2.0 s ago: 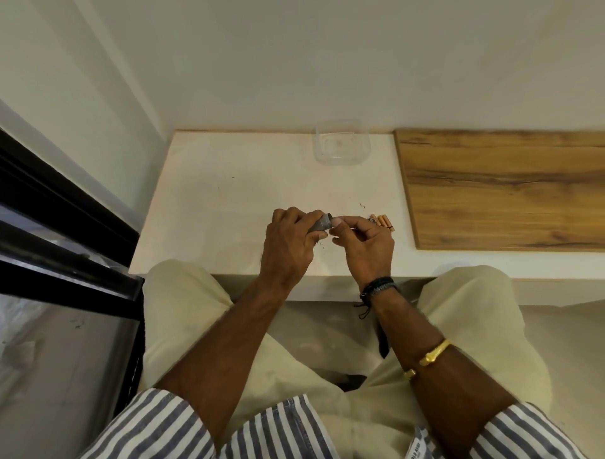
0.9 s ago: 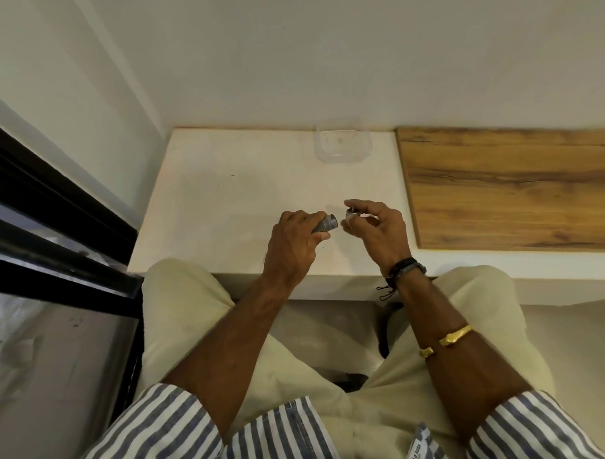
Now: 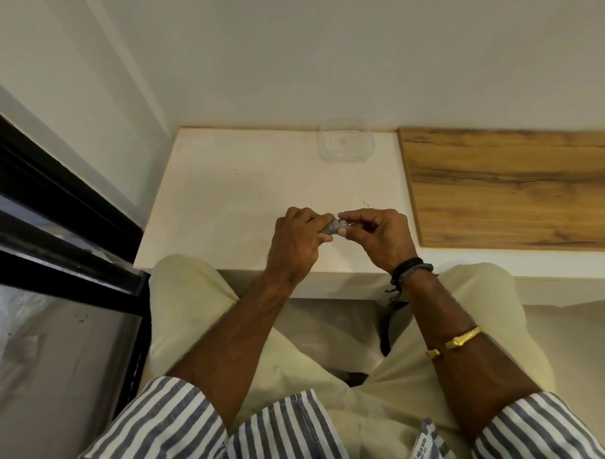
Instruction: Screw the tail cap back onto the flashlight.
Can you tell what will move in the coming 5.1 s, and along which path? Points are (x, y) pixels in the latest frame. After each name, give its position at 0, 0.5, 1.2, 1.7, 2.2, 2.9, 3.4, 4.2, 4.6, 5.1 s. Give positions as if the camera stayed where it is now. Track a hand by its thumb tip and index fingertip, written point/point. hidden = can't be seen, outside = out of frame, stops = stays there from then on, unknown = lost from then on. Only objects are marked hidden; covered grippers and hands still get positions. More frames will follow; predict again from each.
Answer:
silver flashlight body: (329, 228) (332, 230) (332, 228) (334, 231) (331, 230) (334, 231) (329, 228) (329, 230) (325, 223) (353, 230)
silver flashlight tail cap: (342, 224) (345, 229) (345, 226) (346, 229) (342, 227) (345, 229) (341, 224) (340, 226) (337, 217) (375, 214)
left hand: (325, 235)/(327, 218) (327, 235)/(330, 219) (329, 234)/(328, 218) (330, 237)/(330, 221) (328, 235)/(328, 220) (331, 238)/(331, 221) (327, 235)/(328, 220) (326, 236)/(326, 225) (326, 228)/(325, 215) (302, 201)/(316, 201)
right hand: (341, 229)/(341, 215) (344, 210)/(344, 235) (348, 209)/(348, 229) (346, 211)/(351, 244) (343, 217)/(345, 235) (346, 213)/(350, 240) (342, 225)/(342, 223) (341, 223)/(344, 221) (335, 220)/(338, 214) (374, 208)/(360, 209)

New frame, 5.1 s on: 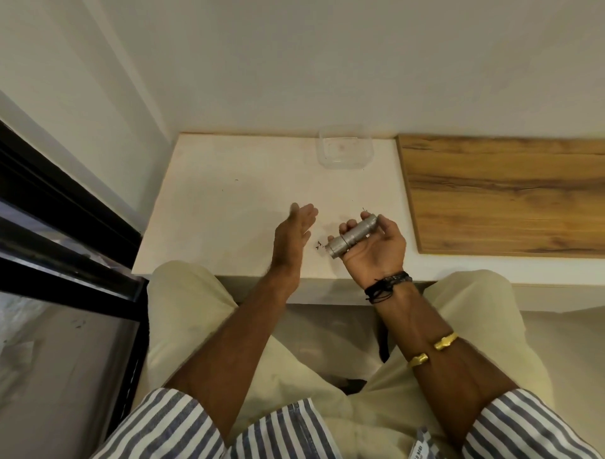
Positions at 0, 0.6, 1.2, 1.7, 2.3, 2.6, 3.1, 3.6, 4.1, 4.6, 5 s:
silver flashlight body: (352, 237) (363, 230) (358, 231) (358, 232) (354, 234) (355, 233) (328, 230) (330, 241) stops
silver flashlight tail cap: (373, 221) (394, 222) (389, 223) (389, 225) (385, 226) (384, 221) (351, 216) (348, 230) (345, 227) (351, 231) (346, 232)
left hand: (301, 207)/(315, 208) (263, 202)/(299, 209) (266, 202)/(302, 209) (269, 201)/(305, 209) (269, 202)/(307, 210) (274, 201)/(309, 211) (340, 241)/(330, 224) (345, 247)/(321, 246) (340, 242)/(326, 260) (332, 239)/(329, 237) (328, 239)/(328, 241)
right hand: (372, 215)/(359, 216) (391, 217)/(380, 217) (387, 219)/(376, 220) (386, 220)/(376, 220) (382, 221)/(373, 220) (385, 216)/(370, 217) (344, 214)/(335, 212) (350, 209)/(347, 240) (347, 216)/(335, 211) (351, 211)/(350, 234) (342, 233)/(339, 218)

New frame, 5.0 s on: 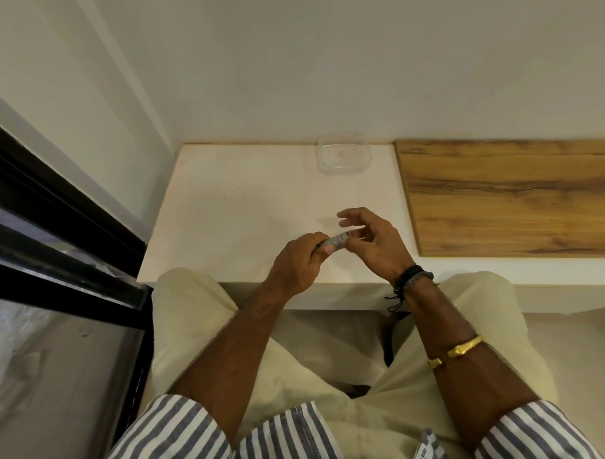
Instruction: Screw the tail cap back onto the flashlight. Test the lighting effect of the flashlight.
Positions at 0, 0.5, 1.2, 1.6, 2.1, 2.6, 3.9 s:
silver flashlight tail cap: (346, 237) (346, 241) (347, 238) (348, 242) (346, 240) (355, 260) (375, 245)
left hand: (329, 244)/(329, 246) (333, 245)/(331, 248) (329, 243)/(332, 246) (330, 246)/(333, 258) (326, 243)/(330, 261) (336, 257)/(331, 239) (335, 236)/(325, 225)
right hand: (342, 237)/(338, 223) (341, 226)/(345, 233) (346, 247)/(339, 232) (346, 245)/(342, 238) (347, 241)/(343, 235) (343, 242)/(332, 248) (366, 226)/(363, 225)

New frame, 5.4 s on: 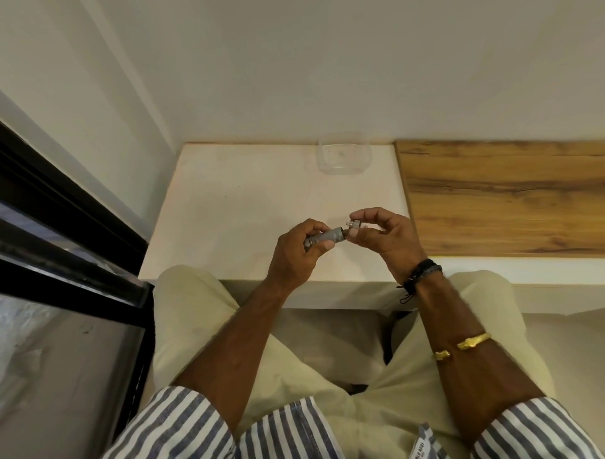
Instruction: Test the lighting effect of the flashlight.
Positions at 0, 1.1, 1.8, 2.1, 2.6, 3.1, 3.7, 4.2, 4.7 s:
silver flashlight tail cap: (354, 225) (347, 234) (350, 232) (348, 232) (343, 235) (339, 236) (344, 233) stops
right hand: (352, 234)/(352, 220) (348, 242)/(343, 226) (344, 243)/(344, 227) (345, 244)/(344, 225) (342, 240)/(340, 228) (341, 223)/(344, 242) (341, 234)/(341, 229) (342, 239)/(340, 224) (347, 232)/(343, 234)

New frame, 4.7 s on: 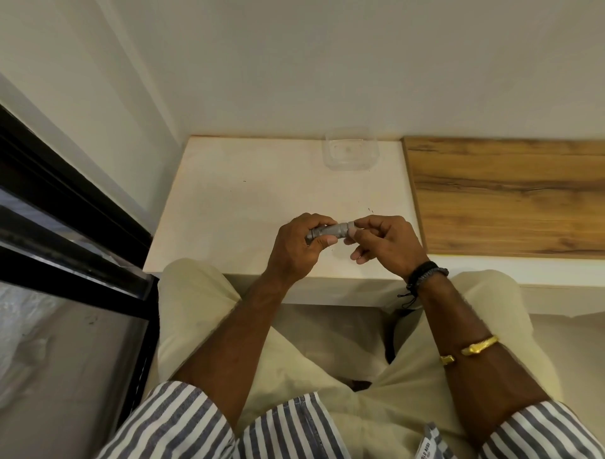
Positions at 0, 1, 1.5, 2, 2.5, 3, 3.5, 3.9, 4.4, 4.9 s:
silver flashlight body: (323, 232) (327, 235) (330, 235) (330, 234) (328, 233) (333, 238) (334, 235) (331, 232) (381, 227) (377, 224)
silver flashlight tail cap: (350, 228) (354, 231) (358, 232) (356, 231) (351, 228) (354, 231) (354, 228) (348, 224) (412, 221) (408, 217)
left hand: (333, 236)/(330, 222) (336, 238)/(335, 225) (339, 238)/(337, 225) (338, 237)/(336, 225) (335, 235)/(333, 224) (340, 237)/(339, 230) (341, 235)/(340, 229) (342, 235)/(333, 224) (286, 202)/(311, 207) (277, 197)/(304, 203)
right hand: (353, 229)/(349, 231) (356, 219)/(354, 233) (360, 212)/(360, 243) (353, 220)/(350, 225) (351, 229)/(348, 222) (353, 225)/(354, 232) (354, 213)/(358, 240) (350, 213)/(342, 228) (409, 215)/(399, 214) (408, 214)/(395, 211)

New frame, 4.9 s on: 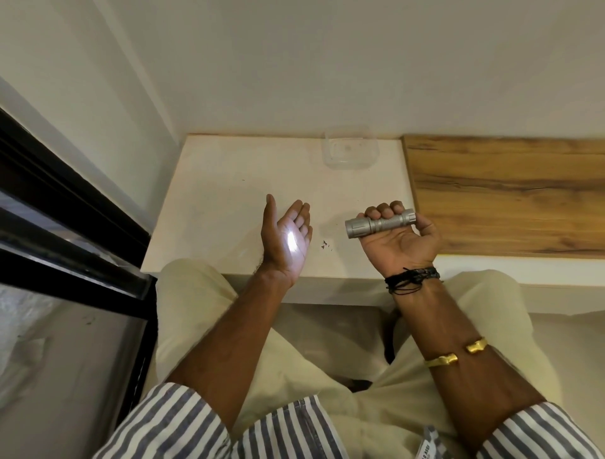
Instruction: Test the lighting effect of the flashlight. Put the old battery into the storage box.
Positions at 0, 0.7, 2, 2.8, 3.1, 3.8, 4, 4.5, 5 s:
silver flashlight body: (378, 224) (379, 225) (394, 212) (365, 220) (324, 197) (291, 128) stops
silver flashlight tail cap: (409, 217) (410, 219) (426, 198) (389, 204) (333, 182) (292, 116) (289, 112) stops
left hand: (277, 197)/(303, 202) (276, 197)/(304, 203) (273, 199)/(301, 206) (318, 208)/(317, 203) (328, 204)/(325, 188) (292, 130)/(291, 123) (292, 129)/(289, 119) (284, 129)/(276, 124) (374, 204)/(368, 195)
right hand: (409, 214)/(396, 210) (410, 213)/(397, 213) (408, 190)/(406, 187) (384, 204)/(372, 202) (322, 192)/(323, 178) (293, 130)/(293, 117) (298, 127)/(293, 116) (312, 136)/(311, 125) (389, 211)/(391, 205)

